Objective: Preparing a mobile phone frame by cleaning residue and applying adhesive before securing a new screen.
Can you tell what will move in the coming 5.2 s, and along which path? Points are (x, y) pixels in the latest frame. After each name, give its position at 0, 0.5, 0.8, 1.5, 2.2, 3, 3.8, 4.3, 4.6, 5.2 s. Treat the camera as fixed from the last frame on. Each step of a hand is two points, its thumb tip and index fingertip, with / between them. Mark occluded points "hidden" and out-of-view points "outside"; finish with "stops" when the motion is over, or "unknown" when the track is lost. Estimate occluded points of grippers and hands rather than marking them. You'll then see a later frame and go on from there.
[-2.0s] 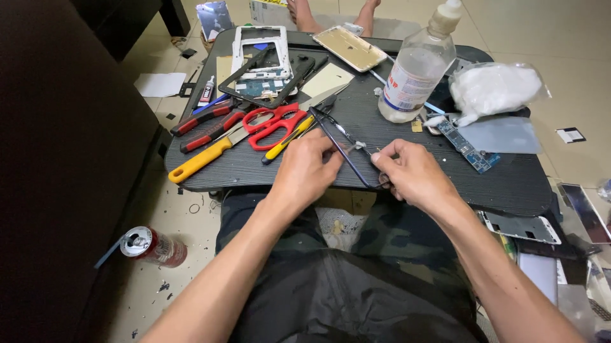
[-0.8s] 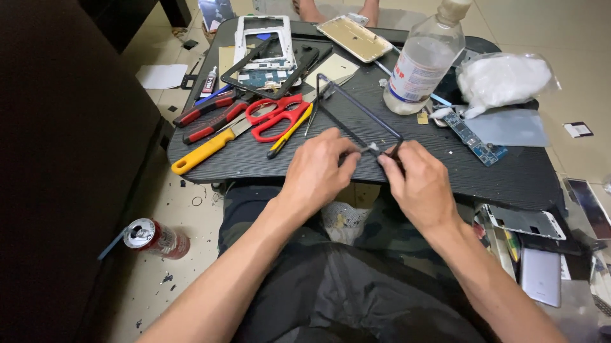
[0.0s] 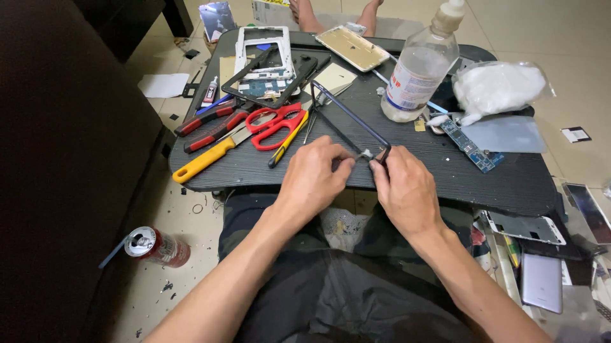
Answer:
metal tweezers: (355, 158) (352, 158) (352, 159) (346, 153) (349, 157) (351, 157) (337, 146) (339, 147) (336, 144) (333, 141)
small cotton wad: (367, 153) (363, 152) (363, 152) (357, 146) (360, 151) (362, 151) (347, 139) (348, 140) (343, 137) (343, 134)
left hand: (349, 160)/(348, 161) (349, 165)/(348, 163) (351, 168)/(349, 165) (343, 159)/(342, 158) (341, 161)/(342, 160) (347, 165)/(347, 165) (332, 152)/(332, 152) (334, 156)/(333, 156) (329, 154)/(329, 154) (330, 150)/(328, 149)

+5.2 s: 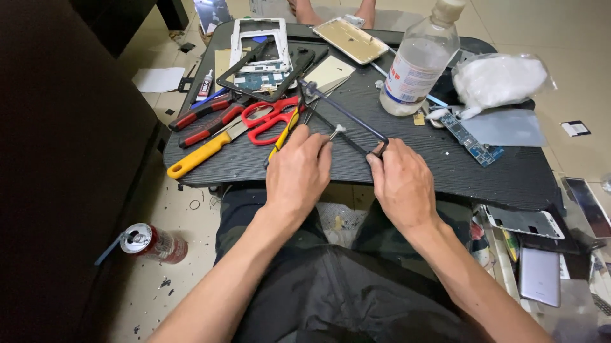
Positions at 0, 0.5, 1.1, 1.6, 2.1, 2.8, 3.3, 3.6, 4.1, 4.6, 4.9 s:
dark phone frame: (344, 118) (347, 119) (347, 113) (354, 133) (354, 130) (351, 131) stops
metal tweezers: (330, 136) (345, 149) (340, 141) (291, 126) (353, 162) (374, 153) (381, 148) (376, 145) stops
small cotton wad: (340, 129) (356, 143) (350, 133) (303, 117) (366, 155) (385, 146) (391, 146) stops
left hand: (327, 145)/(325, 144) (340, 156)/(339, 156) (335, 149)/(336, 147) (289, 135)/(288, 133) (353, 169)/(351, 165) (373, 158)/(370, 156) (377, 150)/(375, 151) (375, 147)/(372, 145) (377, 148)/(375, 146) stops
right hand: (369, 153)/(377, 159) (368, 154)/(377, 159) (376, 153)/(382, 153) (406, 161)/(399, 137) (385, 172)/(409, 129) (376, 177)/(403, 130) (376, 175)/(402, 129) (376, 174)/(401, 129) (376, 175)/(401, 130) (374, 173)/(401, 130) (375, 174)/(397, 136)

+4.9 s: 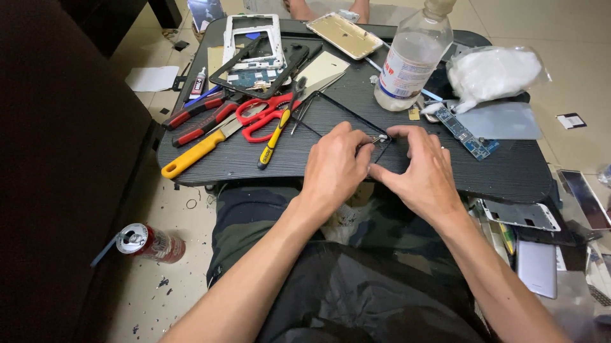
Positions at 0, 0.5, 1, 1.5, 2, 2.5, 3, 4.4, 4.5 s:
small cotton wad: (383, 137) (383, 137) (383, 137) (383, 134) (387, 137) (381, 133) (380, 132) (372, 126) (378, 131)
left hand: (370, 147)/(368, 142) (367, 145)/(365, 140) (368, 146)/(366, 141) (369, 143)/(368, 141) (372, 144)/(371, 143) (369, 141)/(366, 139) (368, 142)/(366, 140) (362, 138)/(359, 137) (367, 141)/(365, 140)

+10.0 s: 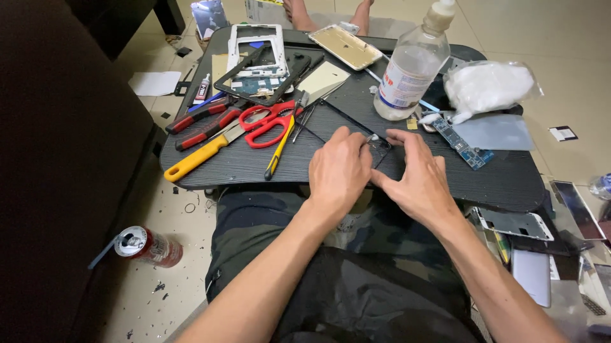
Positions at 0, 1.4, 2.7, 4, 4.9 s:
small cotton wad: (374, 137) (373, 136) (374, 137) (358, 130) (358, 130)

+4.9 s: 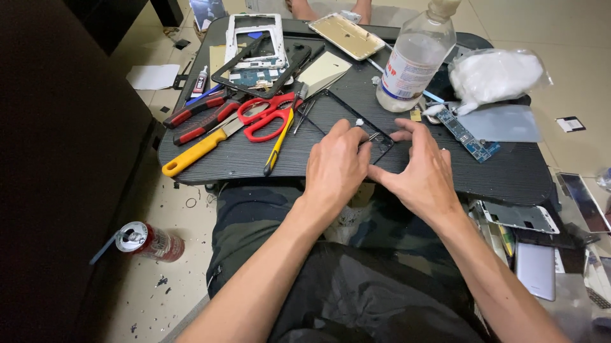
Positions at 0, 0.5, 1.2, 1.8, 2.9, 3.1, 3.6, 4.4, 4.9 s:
dark phone frame: (345, 126) (344, 126) (345, 126) (344, 125) (344, 125) (345, 125) (362, 121) (358, 122) (359, 116)
metal tweezers: (368, 138) (368, 139) (370, 140) (370, 140) (369, 136) (364, 133) (319, 130) (332, 133) (338, 138)
yellow and black toothbrush: (284, 132) (284, 132) (284, 132) (284, 132) (284, 132) (284, 132) (275, 134) (272, 127) (280, 132)
left hand: (367, 145)/(364, 139) (366, 147)/(363, 141) (368, 148)/(365, 141) (369, 147)/(366, 141) (367, 143)/(364, 139) (367, 138)/(361, 132) (323, 137)/(311, 131) (307, 119)/(300, 117) (320, 110)/(310, 109)
right hand: (365, 172)/(398, 123) (365, 172)/(398, 123) (366, 171)/(398, 122) (365, 172)/(399, 123) (366, 171)/(398, 123) (366, 171)/(399, 122) (373, 159)/(418, 118) (371, 166)/(412, 122) (370, 168)/(410, 122)

